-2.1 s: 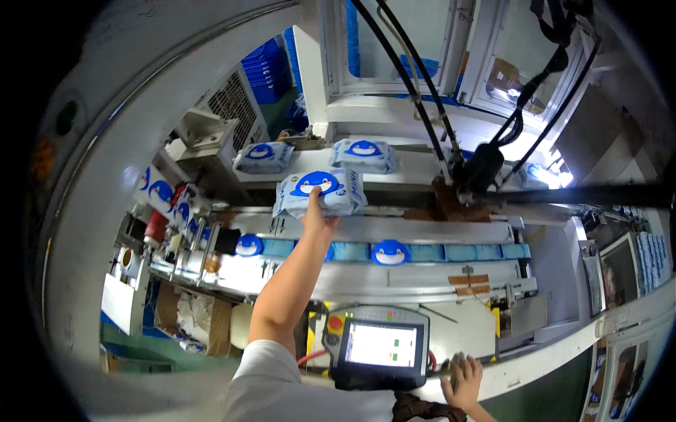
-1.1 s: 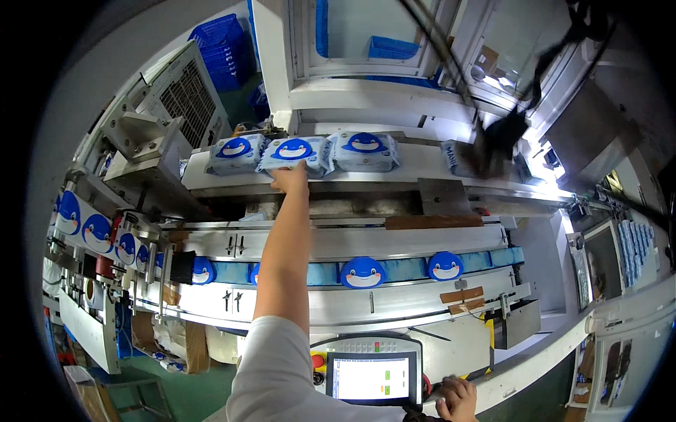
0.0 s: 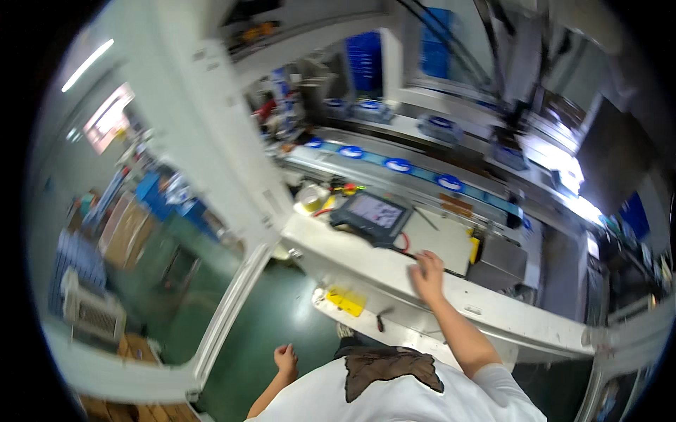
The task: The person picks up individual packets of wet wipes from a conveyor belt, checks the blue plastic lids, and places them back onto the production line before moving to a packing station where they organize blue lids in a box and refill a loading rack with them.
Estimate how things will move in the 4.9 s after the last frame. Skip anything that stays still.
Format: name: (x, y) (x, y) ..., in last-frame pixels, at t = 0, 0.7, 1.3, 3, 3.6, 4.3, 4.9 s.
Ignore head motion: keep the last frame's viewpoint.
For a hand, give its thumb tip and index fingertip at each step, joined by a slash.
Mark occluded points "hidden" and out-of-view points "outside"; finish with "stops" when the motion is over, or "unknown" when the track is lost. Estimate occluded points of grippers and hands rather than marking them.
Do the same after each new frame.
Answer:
white-framed glass machine door: (158, 222) (125, 206) (201, 223) hidden hidden hidden hidden
left hand: (290, 345)/(288, 346) (188, 366)/(195, 359) (264, 365)/(275, 363) (247, 334)/(250, 336) (169, 290)/(173, 290) (133, 220)/(137, 226) (141, 212)/(149, 222)
right hand: (414, 268)/(418, 258) outside unknown

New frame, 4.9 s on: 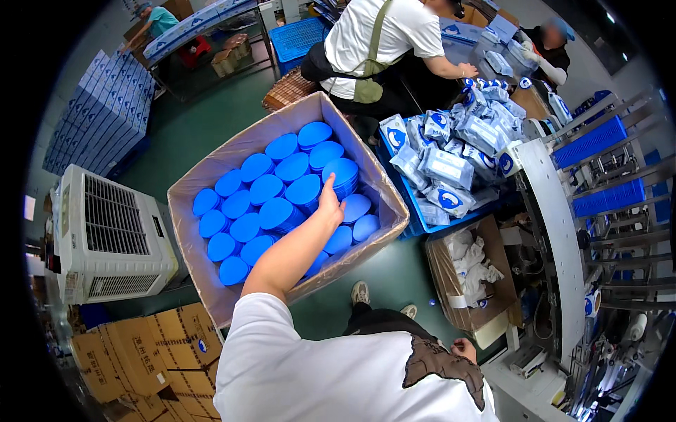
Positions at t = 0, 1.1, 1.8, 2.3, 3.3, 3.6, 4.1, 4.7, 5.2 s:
stack of blue lids: (340, 176) (541, 222) hidden (650, 184) hidden hidden hidden hidden hidden
stack of blue lids: (304, 192) (297, 190) hidden hidden (588, 145) hidden hidden hidden hidden
left hand: (331, 172)/(328, 186) (289, 186)/(302, 187) (330, 130)/(337, 138) (358, 110)/(361, 117) (497, 144)/(500, 146) (447, 126)/(447, 118) (325, 165)/(319, 162) (268, 221)/(273, 238) (265, 207)/(278, 201)
right hand: (451, 347)/(455, 343) (536, 241)/(562, 210) unknown

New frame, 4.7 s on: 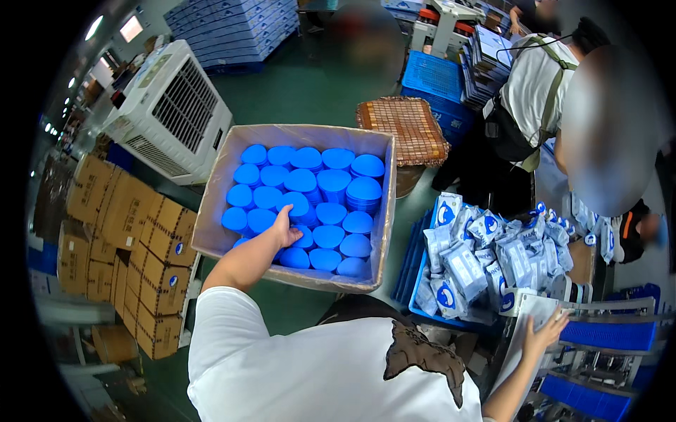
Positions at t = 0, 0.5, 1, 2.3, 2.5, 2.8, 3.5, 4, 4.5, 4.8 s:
stack of blue lids: (262, 222) (262, 222) (262, 222) (262, 222) (262, 222) (262, 222) (262, 222) (270, 224) (268, 215) (259, 190)
left hand: (292, 204)/(289, 219) (297, 192)/(311, 195) (499, 255)/(501, 256) (524, 315)/(516, 329) (482, 287)/(486, 305) (467, 294)/(471, 307) (238, 217)/(238, 205) (246, 241)/(248, 222) (257, 217)/(259, 210) (256, 178)/(287, 181)
right hand: (534, 319)/(562, 306) (472, 341)/(505, 326) (430, 307)/(489, 284) unknown

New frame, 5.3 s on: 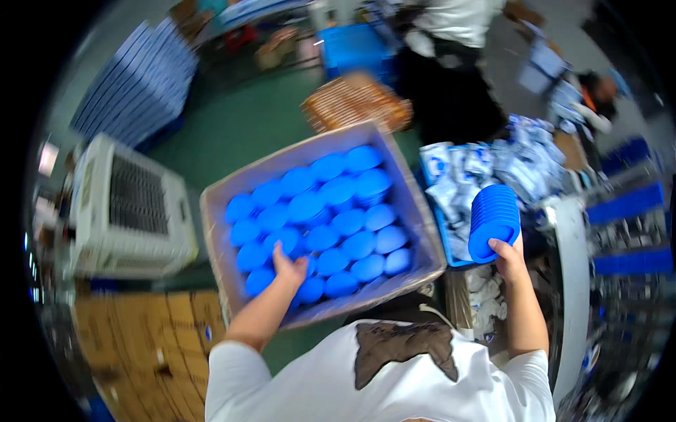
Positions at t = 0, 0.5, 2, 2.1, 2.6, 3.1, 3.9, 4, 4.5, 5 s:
stack of blue lids: (494, 223) (583, 242) hidden hidden hidden hidden hidden hidden hidden hidden
stack of blue lids: (260, 283) (260, 283) (260, 283) (260, 283) (260, 283) (260, 283) (269, 280) (269, 279) (267, 294) (330, 290)
left hand: (278, 241)/(291, 246) (316, 227)/(286, 212) (544, 163)/(548, 186) (532, 162)/(539, 181) (462, 189)/(478, 195) (274, 280)/(274, 276) (253, 323)/(245, 321) (253, 323)/(245, 319) (262, 315)/(246, 305) (308, 264)/(337, 249)
right hand: (494, 245)/(506, 199) (575, 249)/(597, 226) unknown

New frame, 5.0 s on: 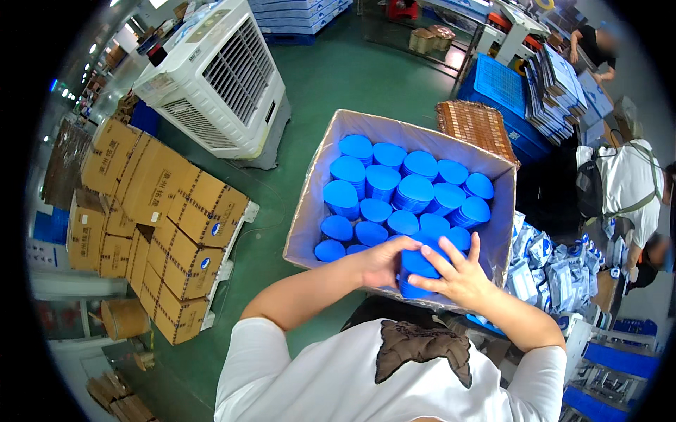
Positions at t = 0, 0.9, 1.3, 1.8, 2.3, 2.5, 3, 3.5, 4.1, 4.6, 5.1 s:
stack of blue lids: (419, 271) (569, 354) hidden hidden hidden hidden hidden hidden hidden hidden hidden
stack of blue lids: hidden hidden hidden hidden (586, 309) (587, 331) (577, 360) (577, 358) (578, 368) hidden hidden
left hand: (417, 238)/(434, 241) (373, 171)/(386, 173) (494, 189)/(493, 182) (512, 224)/(507, 202) (599, 305)/(596, 297) (596, 327)/(592, 322) (567, 367)/(592, 341) (573, 358)/(578, 348) (568, 350)/(578, 340) (567, 343)/(573, 337) (566, 344)/(572, 338)
right hand: (433, 278)/(411, 274) (555, 357)/(584, 361) unknown

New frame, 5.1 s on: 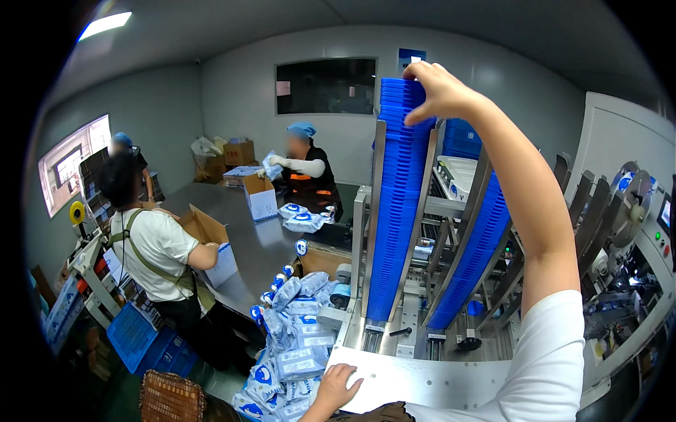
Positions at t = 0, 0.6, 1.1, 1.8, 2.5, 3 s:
stack of blue lids: (405, 103) (406, 100) (510, 129) (513, 136) hidden hidden
thin bunch of blue lids: hidden hidden hidden (503, 93) (389, 110) hidden
right hand: (410, 121)/(406, 76) (402, 111)/(416, 77) (509, 142)/(513, 111) (495, 102)/(503, 95) (380, 127)/(398, 87) (368, 169)/(394, 119)

